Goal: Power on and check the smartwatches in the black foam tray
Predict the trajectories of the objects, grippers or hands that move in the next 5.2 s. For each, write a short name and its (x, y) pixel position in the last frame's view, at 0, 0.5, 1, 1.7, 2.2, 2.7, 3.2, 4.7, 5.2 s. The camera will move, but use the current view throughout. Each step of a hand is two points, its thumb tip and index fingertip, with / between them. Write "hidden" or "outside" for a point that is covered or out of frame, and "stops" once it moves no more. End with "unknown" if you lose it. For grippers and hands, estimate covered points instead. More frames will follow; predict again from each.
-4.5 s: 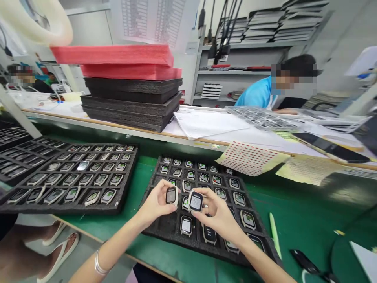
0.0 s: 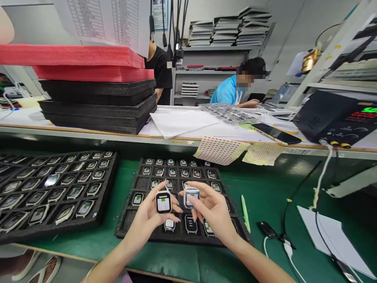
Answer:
silver square smartwatch: (164, 202) (158, 204) (159, 203) (157, 202) (140, 207) (127, 218) (130, 220) stops
silver square smartwatch: (192, 198) (184, 198) (185, 200) (181, 203) (162, 203) (141, 215) hidden hidden hidden
silver square smartwatch: (170, 225) (170, 225) (170, 225) (170, 225) (170, 225) (170, 225) (170, 225) (172, 207) (172, 210)
silver square smartwatch: (191, 224) (191, 224) (191, 224) (191, 224) (191, 224) (191, 224) (191, 224) (196, 212) (197, 216)
left hand: (171, 209)/(169, 181) (168, 208)/(164, 179) (169, 208)/(162, 180) (167, 207)/(163, 180) (151, 215)/(142, 184) (135, 224)/(136, 208) (160, 222)/(158, 216) (174, 221)/(177, 199) (173, 221)/(176, 199)
right hand: (189, 196)/(186, 183) (188, 207)/(183, 180) (189, 203)/(182, 184) (182, 210)/(178, 185) (161, 214)/(158, 192) (147, 247)/(132, 243) unknown

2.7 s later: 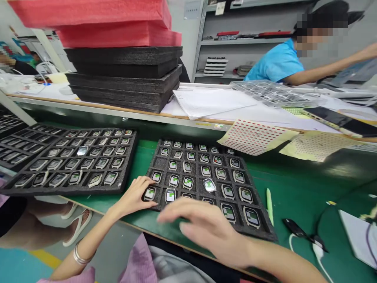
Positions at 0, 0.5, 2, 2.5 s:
silver square smartwatch: (207, 202) (207, 202) (223, 200) (225, 205)
left hand: (156, 199)/(157, 186) (180, 202)/(178, 196) (199, 205)/(203, 184) (198, 205)/(201, 184)

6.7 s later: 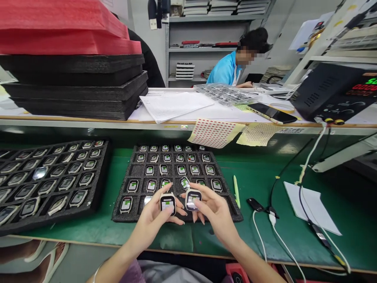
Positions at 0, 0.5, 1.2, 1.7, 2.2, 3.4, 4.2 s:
silver square smartwatch: (193, 200) (191, 201) (190, 206) (183, 204) (180, 208) stops
silver square smartwatch: hidden hidden hidden hidden (202, 206) (195, 196) (193, 206)
silver square smartwatch: (222, 204) (222, 204) (222, 204) (222, 204) (222, 204) (235, 200) (222, 210)
left hand: (172, 205)/(172, 183) (175, 209)/(169, 179) (173, 208)/(169, 181) (174, 214)/(164, 181) (171, 210)/(172, 198) (198, 201)/(198, 190) (197, 210)/(197, 192)
right hand: (193, 199)/(189, 183) (192, 207)/(188, 183) (190, 212)/(186, 186) (183, 213)/(178, 191) (216, 208)/(209, 201) (232, 207)/(229, 191) (228, 207)/(218, 198)

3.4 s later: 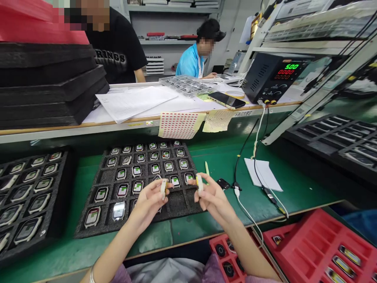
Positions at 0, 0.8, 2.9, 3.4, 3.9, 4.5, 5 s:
silver square smartwatch: (164, 189) (160, 199) hidden hidden (111, 209) (150, 201) (149, 201)
silver square smartwatch: (200, 183) (186, 197) hidden hidden (179, 180) (178, 189) (175, 191)
left hand: (166, 193)/(167, 182) (164, 202)/(165, 184) unknown
right hand: (197, 191)/(196, 176) (191, 192)/(184, 185) unknown

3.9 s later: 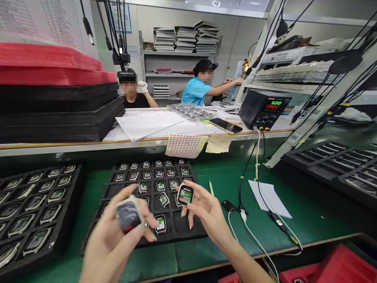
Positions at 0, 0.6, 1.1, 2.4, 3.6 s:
silver square smartwatch: (130, 215) (159, 215) (157, 215) (168, 218) (178, 219)
silver square smartwatch: (186, 194) (184, 203) (182, 206) (196, 214) hidden
left hand: (137, 221)/(131, 190) (162, 212)/(162, 191) (166, 217)/(160, 189) (177, 225)/(165, 194) (105, 217)/(97, 209)
right hand: (189, 202)/(185, 181) (186, 203)/(181, 190) (185, 212)/(181, 191) (196, 222)/(192, 200) (169, 201)/(162, 196)

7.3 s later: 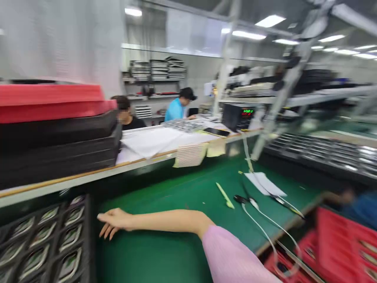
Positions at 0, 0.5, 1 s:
right hand: (101, 215)/(100, 217) (239, 229)/(225, 227) (375, 187)/(360, 185)

